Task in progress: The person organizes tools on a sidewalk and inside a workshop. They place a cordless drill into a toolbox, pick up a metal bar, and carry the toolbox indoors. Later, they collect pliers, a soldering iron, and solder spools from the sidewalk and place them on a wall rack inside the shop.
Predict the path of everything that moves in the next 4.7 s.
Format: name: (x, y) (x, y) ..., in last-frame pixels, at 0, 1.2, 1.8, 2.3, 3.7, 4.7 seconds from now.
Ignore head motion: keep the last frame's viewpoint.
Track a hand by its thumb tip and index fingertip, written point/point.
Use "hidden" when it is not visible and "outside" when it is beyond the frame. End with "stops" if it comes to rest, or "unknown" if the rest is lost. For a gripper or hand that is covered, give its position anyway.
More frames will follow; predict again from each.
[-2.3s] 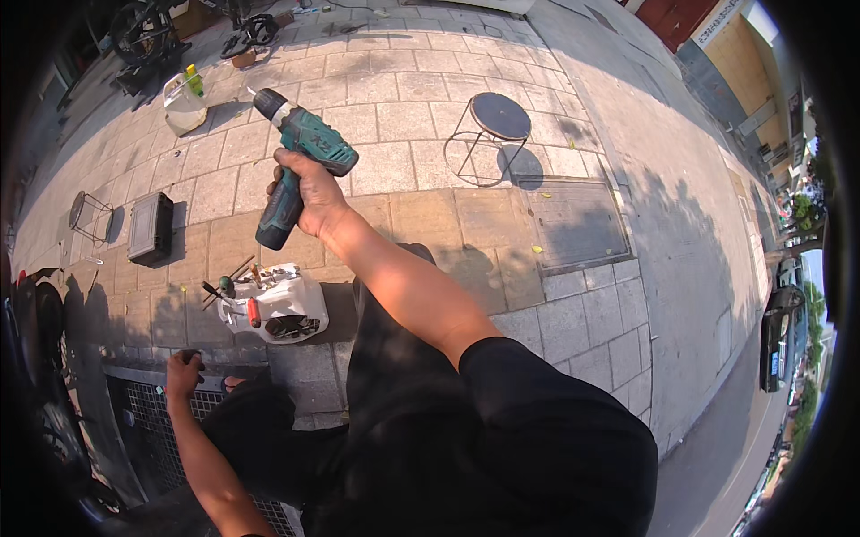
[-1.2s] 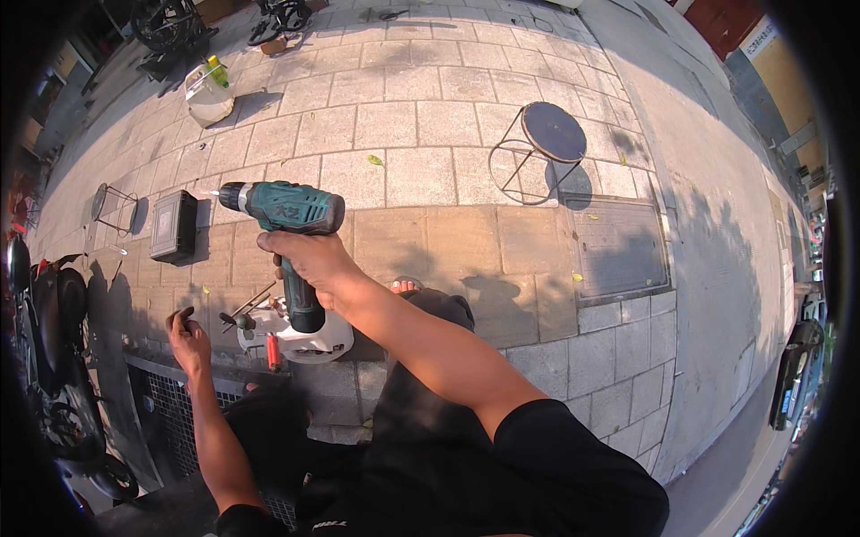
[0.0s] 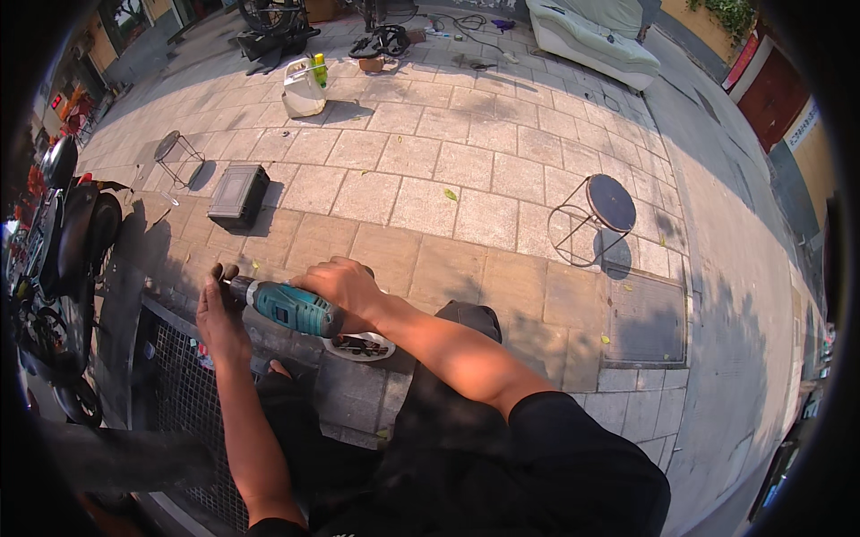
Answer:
teal cordless drill: (289, 307) (278, 305) (282, 297) (272, 305) (281, 281) (280, 276)
left hand: (208, 280)/(217, 267) (202, 288)/(217, 276) (197, 292)/(212, 270) (189, 296)/(202, 280) (209, 288)/(215, 266) (210, 284)/(219, 263)
right hand: (312, 313)/(300, 288) (296, 317)/(290, 301) (291, 314)/(288, 297) (283, 325)/(276, 302) (284, 296)/(281, 298) (287, 294)/(284, 294)

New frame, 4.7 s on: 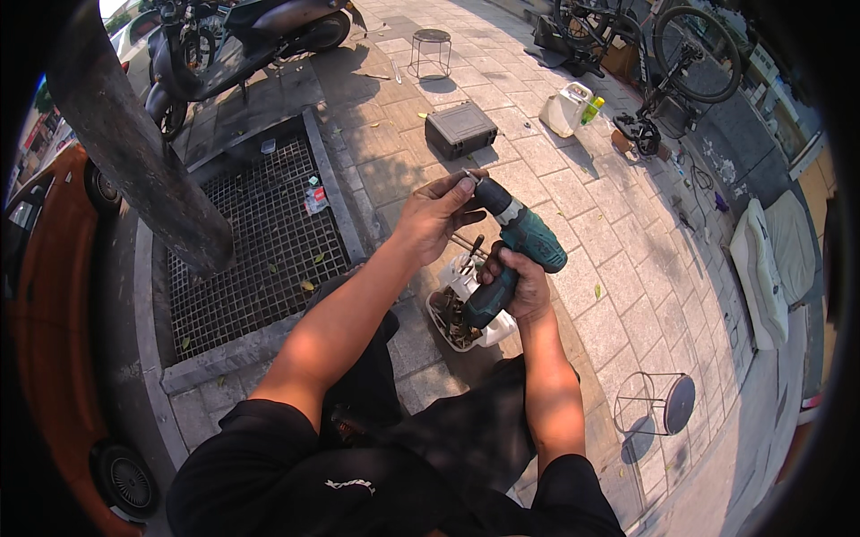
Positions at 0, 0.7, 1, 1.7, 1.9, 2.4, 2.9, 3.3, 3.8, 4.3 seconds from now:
left hand: (470, 182)/(482, 175) (469, 183)/(479, 175) (465, 181)/(470, 169) (447, 177)/(454, 178) (445, 179)/(451, 179) (487, 206)/(496, 221) (520, 270)/(501, 251) (514, 272)/(495, 254) (512, 272)/(488, 255) (508, 273)/(487, 251)
right hand: (507, 251)/(498, 247) (503, 250)/(493, 246) (502, 252)/(492, 246) (489, 256)/(486, 258) (484, 259)/(483, 259) (495, 257)/(491, 256) (492, 253)/(488, 247) (492, 254)/(488, 245) (489, 252)/(484, 245) (495, 254)/(491, 249)

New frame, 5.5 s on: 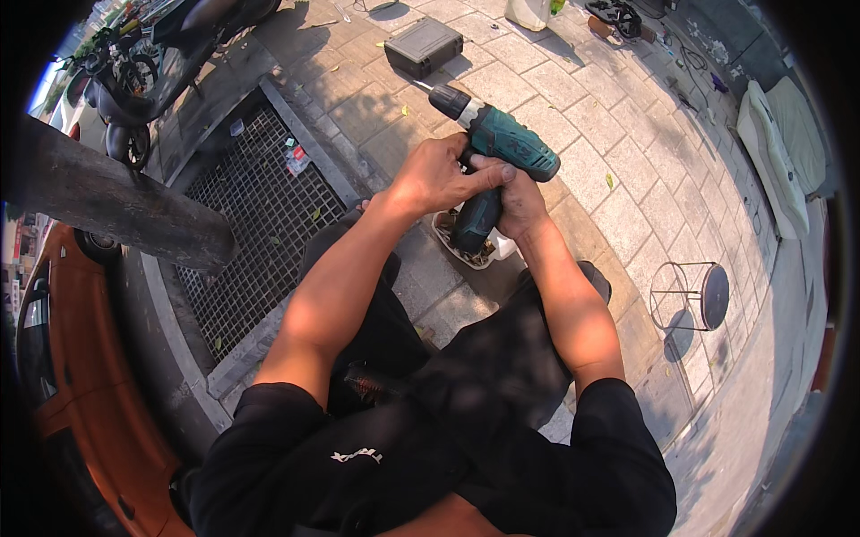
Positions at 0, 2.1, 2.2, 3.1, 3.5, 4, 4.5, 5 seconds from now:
teal cordless drill: (500, 142) (565, 157) (561, 151) (285, 23) outside outside outside outside
black toolbox with red latches: (425, 47) (425, 47) (425, 47) (425, 47) (425, 47) (425, 47) (425, 47) (435, 63)
left hand: (500, 180)/(470, 159) (468, 286)/(471, 270) (465, 281)/(468, 265) (185, 54)/(210, 73) outside outside outside outside
right hand: (484, 157)/(475, 156) (537, 172)/(526, 168) (534, 170)/(524, 167) (251, 41)/(266, 46) outside outside (388, 49)/(398, 48) (398, 83)/(404, 77)

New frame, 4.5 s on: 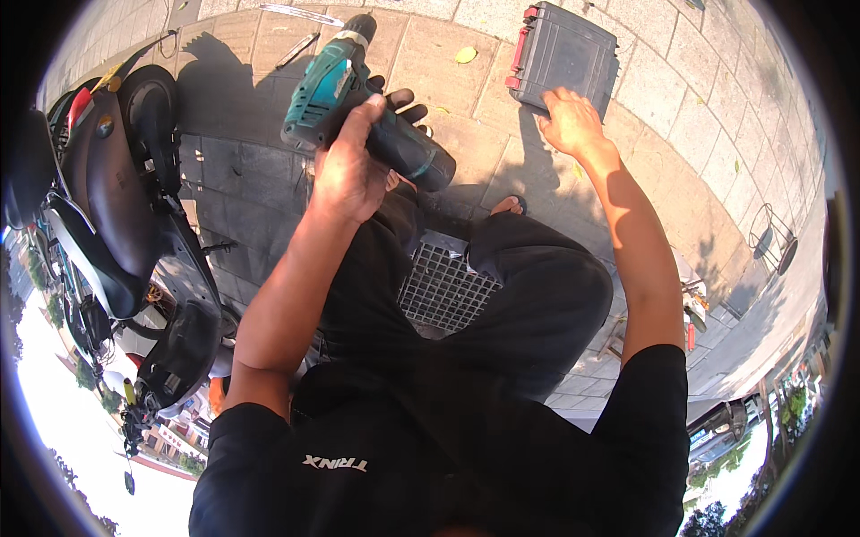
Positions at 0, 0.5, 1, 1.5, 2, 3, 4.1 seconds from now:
teal cordless drill: (339, 94) (403, 62) (428, 57) (451, 61) (585, 104) (591, 153) (615, 106)
black toolbox with red latches: (566, 62) (576, 76) (594, 102) (596, 123) (596, 114) (594, 112) (606, 96)
left hand: (375, 103)/(387, 88) (411, 26)/(428, 23) (439, 45)/(457, 48) (470, 64)/(482, 63) (513, 171)/(514, 127) (505, 184)/(515, 156) (479, 173)/(491, 149)
right hand: (545, 120)/(548, 100) (547, 131)/(546, 113) (576, 133)/(589, 92) (557, 91)/(577, 57) (575, 129)/(584, 116) (611, 175)/(611, 147) (605, 121)/(617, 125)

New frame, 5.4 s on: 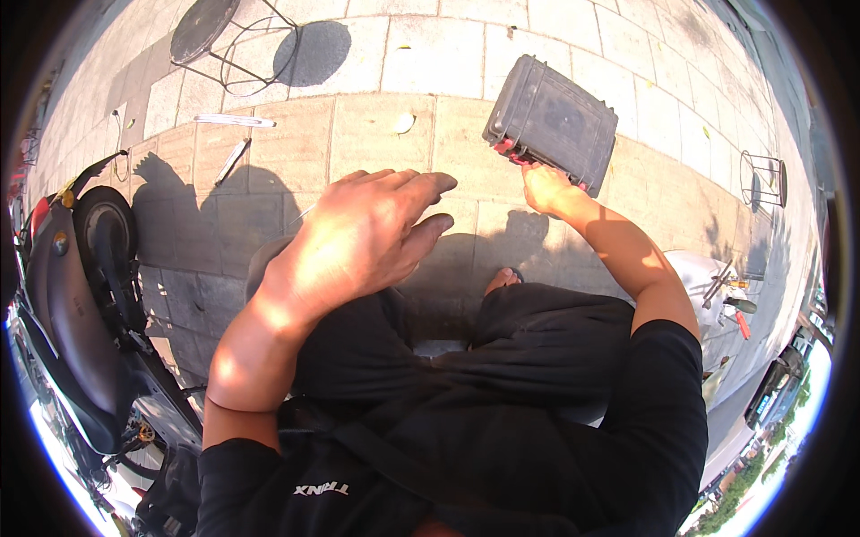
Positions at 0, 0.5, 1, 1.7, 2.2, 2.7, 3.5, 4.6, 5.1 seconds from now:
black toolbox with red latches: (552, 125) (549, 122) (549, 125) (547, 126) (547, 180) (547, 188) (547, 190) (544, 191) (554, 176)
long flat silver metal bar: (235, 119) (235, 119) (235, 119) (235, 119) (235, 119) (235, 119) (231, 143) (285, 174) (315, 202)
short dark metal bar: (232, 161) (232, 161) (232, 161) (232, 161) (243, 154) (237, 168) (262, 143) (295, 173) (269, 205)
left hand: (441, 222)/(444, 186) (450, 207)/(454, 177) (452, 192)/(453, 163) (425, 172)/(416, 144) (241, 178)/(237, 167) (236, 178)/(237, 166) (254, 153)/(256, 137) (290, 179)/(292, 169) (323, 221)/(320, 218)
right hand: (532, 189)/(534, 177) (501, 163)/(521, 106) (500, 153)/(520, 109) (524, 191)/(534, 173) (531, 244)/(539, 239) (538, 257)/(546, 250) (532, 260)/(542, 253) (532, 266)/(543, 258) (532, 227)/(548, 224)

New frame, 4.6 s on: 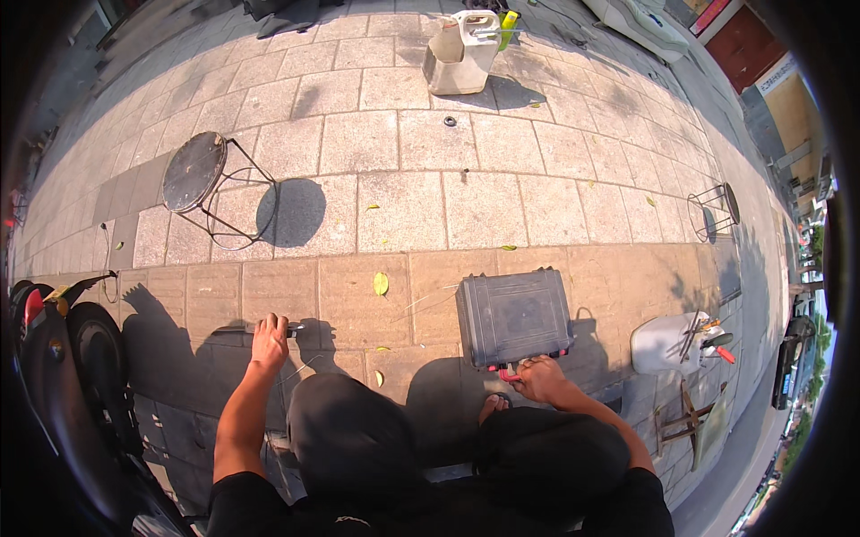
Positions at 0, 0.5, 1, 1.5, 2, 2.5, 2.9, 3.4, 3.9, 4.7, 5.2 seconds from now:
black toolbox with red latches: (513, 318) (520, 306) (528, 295) (596, 355) (660, 427) (672, 355) (622, 224) (634, 132) (626, 189) (635, 204) (605, 120)
long flat silver metal bar: (275, 329) (309, 357) (278, 377) (221, 412) (137, 436) (404, 17) outside (451, 30) (459, 54) hidden hidden
short dark metal bar: (285, 328) (268, 362) (245, 417) (217, 503) hidden outside (392, 18) (408, 41) (418, 56) hidden hidden
white cut-out jug tool caddy with green bottle: (462, 55) (462, 55) (462, 55) (462, 55) (462, 55) (462, 55) (462, 55) (462, 55) (462, 55) (443, 51) (281, 38)
left hand: (280, 333)/(281, 323) (318, 374)/(313, 370) (308, 403)/(305, 405) (219, 431)/(234, 451) (123, 460)/(151, 472) outside/(386, 8) outside (453, 5)/(440, 14) (417, 51)/(415, 56) (447, 46)/(437, 47) (284, 23)/(268, 40)
right hand: (514, 386)/(523, 375) (508, 356)/(522, 348) (515, 329)/(526, 322) (605, 380)/(608, 381) (663, 430)/(658, 441) (692, 392)/(688, 412) (650, 255)/(655, 276) (661, 139)/(672, 146) (661, 197)/(677, 197) (664, 222)/(681, 221) (625, 123)/(641, 153)

